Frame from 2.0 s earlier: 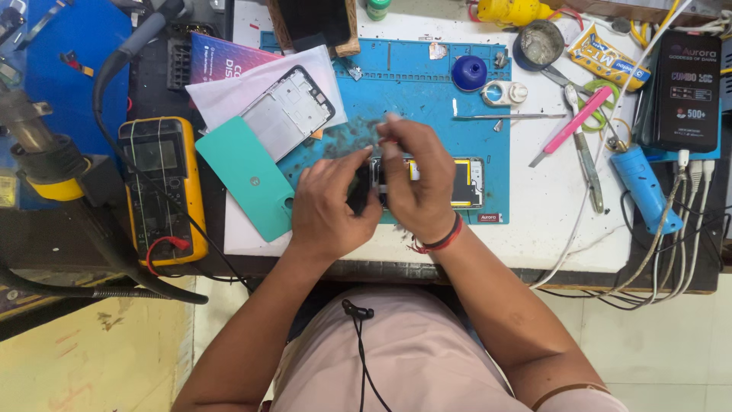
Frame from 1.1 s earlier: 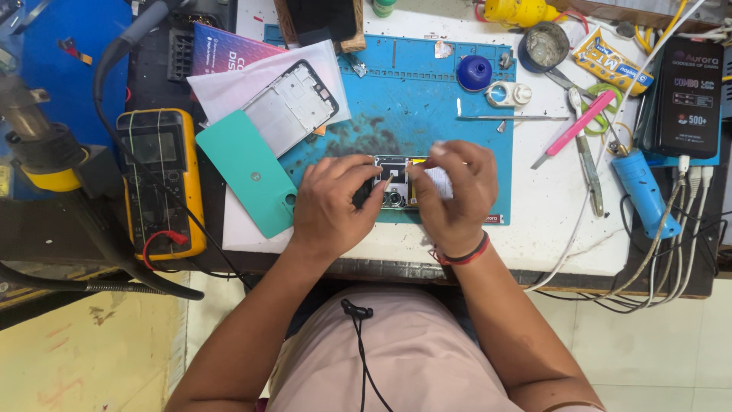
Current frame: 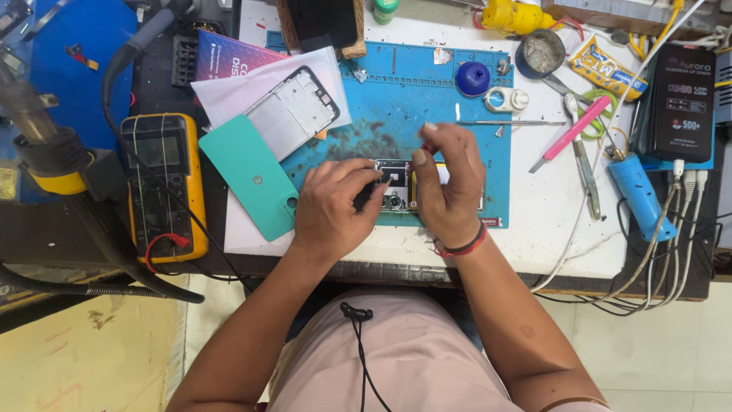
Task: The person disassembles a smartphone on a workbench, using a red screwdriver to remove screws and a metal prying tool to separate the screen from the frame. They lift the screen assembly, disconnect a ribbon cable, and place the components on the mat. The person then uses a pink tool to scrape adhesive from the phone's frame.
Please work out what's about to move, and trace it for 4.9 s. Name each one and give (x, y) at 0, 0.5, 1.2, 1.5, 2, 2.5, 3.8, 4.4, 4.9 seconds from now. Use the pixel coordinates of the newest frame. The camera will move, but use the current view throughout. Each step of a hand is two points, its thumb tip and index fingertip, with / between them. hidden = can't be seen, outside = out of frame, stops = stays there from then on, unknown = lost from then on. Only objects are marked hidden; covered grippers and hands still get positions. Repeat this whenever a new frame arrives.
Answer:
red precision screwdriver: (427, 151) (442, 151) (443, 176) (430, 185) (418, 176) (421, 168) (416, 211) (421, 191) (418, 194)
left hand: (382, 189)/(377, 179) (392, 199)/(380, 177) (387, 190)/(383, 181) (387, 190)/(385, 181) (370, 147)/(390, 90) (405, 222)/(386, 145) (390, 197)/(387, 181) stops
right hand: (421, 150)/(427, 125) (452, 156)/(473, 120) (450, 183)/(471, 158) (420, 187)/(426, 177) (435, 176)/(424, 157) (432, 173)/(428, 146) (408, 216)/(422, 213) (423, 196)/(426, 179) (430, 196)/(427, 181)

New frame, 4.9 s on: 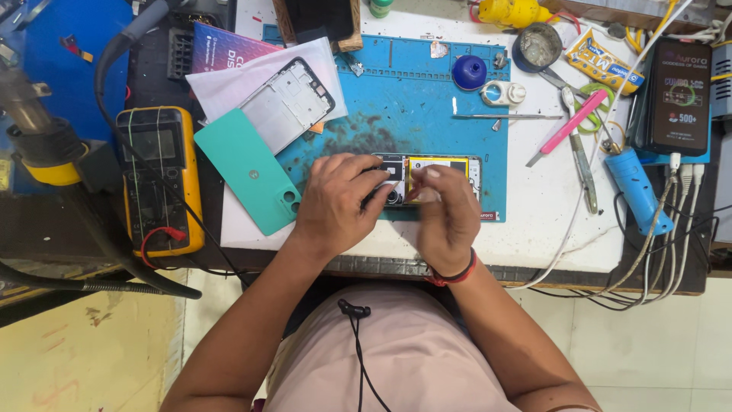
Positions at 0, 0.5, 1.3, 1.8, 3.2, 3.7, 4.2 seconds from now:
red precision screwdriver: (416, 187) (435, 177) (415, 194) (406, 202) (415, 188) (424, 186) (442, 173)
opened smartphone with exposed battery: (426, 182) (426, 180) (427, 180) (425, 180) (447, 175) stops
left hand: (388, 189)/(385, 175) (392, 216)/(394, 181) (369, 175)/(376, 153) (364, 173)/(375, 149) (401, 206)/(401, 133) (406, 210)/(398, 131) (404, 204)/(405, 180)
right hand: (429, 188)/(426, 173) (450, 179)/(474, 153) (420, 200)/(437, 180) (400, 204)/(415, 202) (418, 194)/(419, 177) (438, 184)/(434, 169) (451, 180)/(479, 149)

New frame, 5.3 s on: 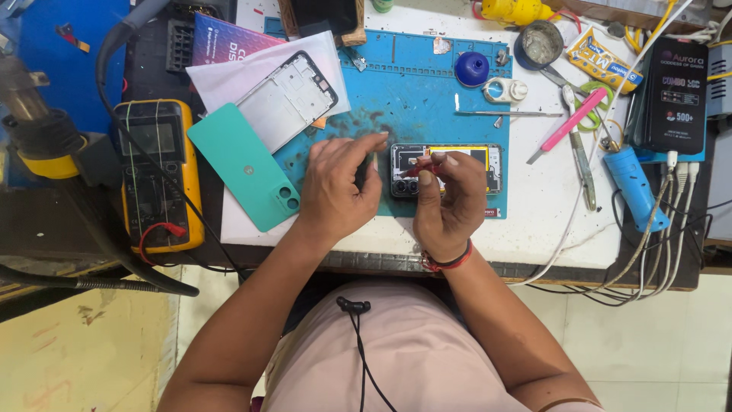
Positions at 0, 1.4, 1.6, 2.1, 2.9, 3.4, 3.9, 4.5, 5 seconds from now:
red precision screwdriver: (422, 167) (411, 150) (415, 148) (420, 152) (443, 179) (556, 166) (520, 150) (495, 141) (497, 140)
opened smartphone with exposed battery: (445, 171) (447, 169) (445, 171) (445, 172) (445, 171) (440, 175) (419, 177) stops
left hand: (372, 169)/(383, 136) (400, 209)/(394, 129) (400, 209)/(394, 128) (400, 210)/(395, 135) (385, 169)/(385, 149) (409, 213)/(394, 137) (383, 213)/(368, 139) stops
right hand: (425, 173)/(446, 158) (407, 162)/(414, 137) (420, 159)/(422, 134) (429, 155)/(446, 125) (454, 187)/(477, 166) (570, 167)/(609, 156) (523, 154)/(554, 138) (507, 139)/(512, 118) (511, 138)/(523, 115)

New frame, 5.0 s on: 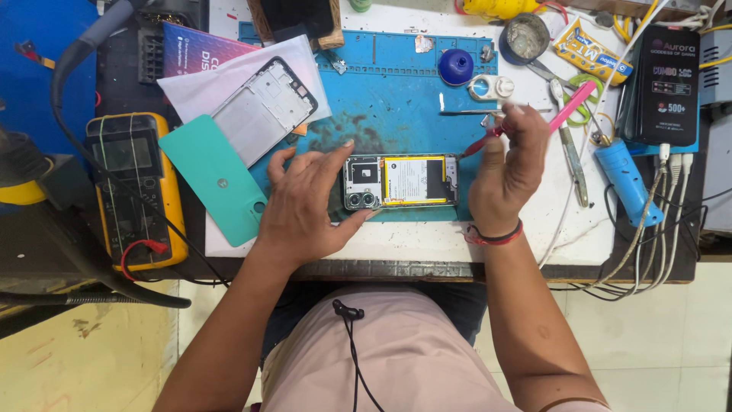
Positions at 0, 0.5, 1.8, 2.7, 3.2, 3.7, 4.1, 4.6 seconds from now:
red precision screwdriver: (484, 140) (477, 144) (488, 139) (471, 132) (467, 138) (471, 137) (496, 139) (495, 152)
left hand: (370, 218)/(349, 145) (432, 215)/(426, 188) (432, 199)/(426, 194) (431, 200)/(426, 195) (433, 201)/(425, 195) (432, 200)/(426, 193) (434, 199)/(428, 181) (432, 196)/(423, 194)
right hand: (498, 137)/(509, 114) (492, 138)/(496, 117) (499, 144)/(523, 118) (478, 137)/(485, 111) (477, 132)/(486, 108) (492, 129)/(492, 105) (507, 138)/(533, 111) (506, 155)/(528, 135)

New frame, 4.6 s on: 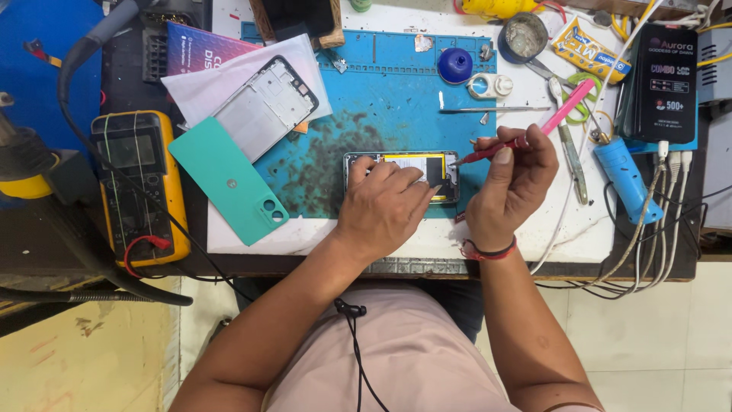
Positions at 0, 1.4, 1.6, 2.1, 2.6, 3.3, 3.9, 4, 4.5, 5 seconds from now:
red precision screwdriver: (494, 150) (479, 148) (467, 146) (470, 139) (466, 142) (483, 169) (486, 166) (483, 167) (476, 153) (476, 156)
right hand: (505, 152)/(528, 132) (470, 151)/(489, 135) (479, 140)/(480, 128) (474, 142)/(483, 122) (471, 145)/(474, 126) (499, 169)/(527, 145) (489, 162)/(516, 148) (479, 163)/(505, 155) (478, 156)/(488, 134) (492, 152)/(501, 129)

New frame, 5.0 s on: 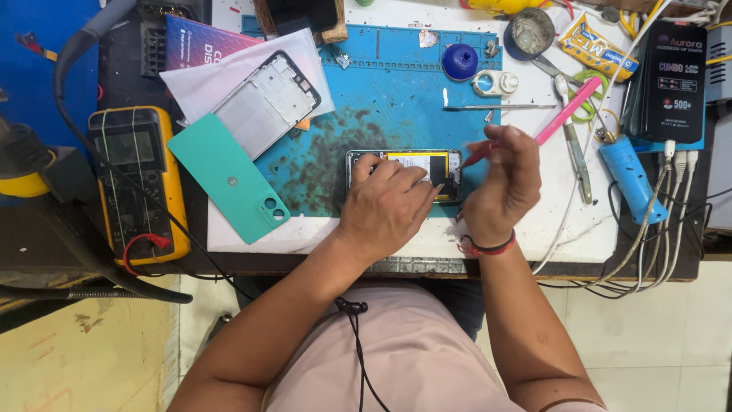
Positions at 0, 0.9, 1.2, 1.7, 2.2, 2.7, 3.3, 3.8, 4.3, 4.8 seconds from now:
red precision screwdriver: (479, 153) (488, 172) (509, 171) (482, 168) (480, 163) (484, 164) (489, 168) (509, 165) (499, 161) (475, 158)
right hand: (496, 150)/(506, 127) (508, 174)/(540, 151) (525, 176)/(554, 162) (497, 170)/(503, 150) (499, 158)/(502, 134) (501, 164)/(508, 143) (505, 172)/(515, 144) (521, 168)/(565, 142) (509, 161)/(537, 144) (490, 155)/(494, 136)

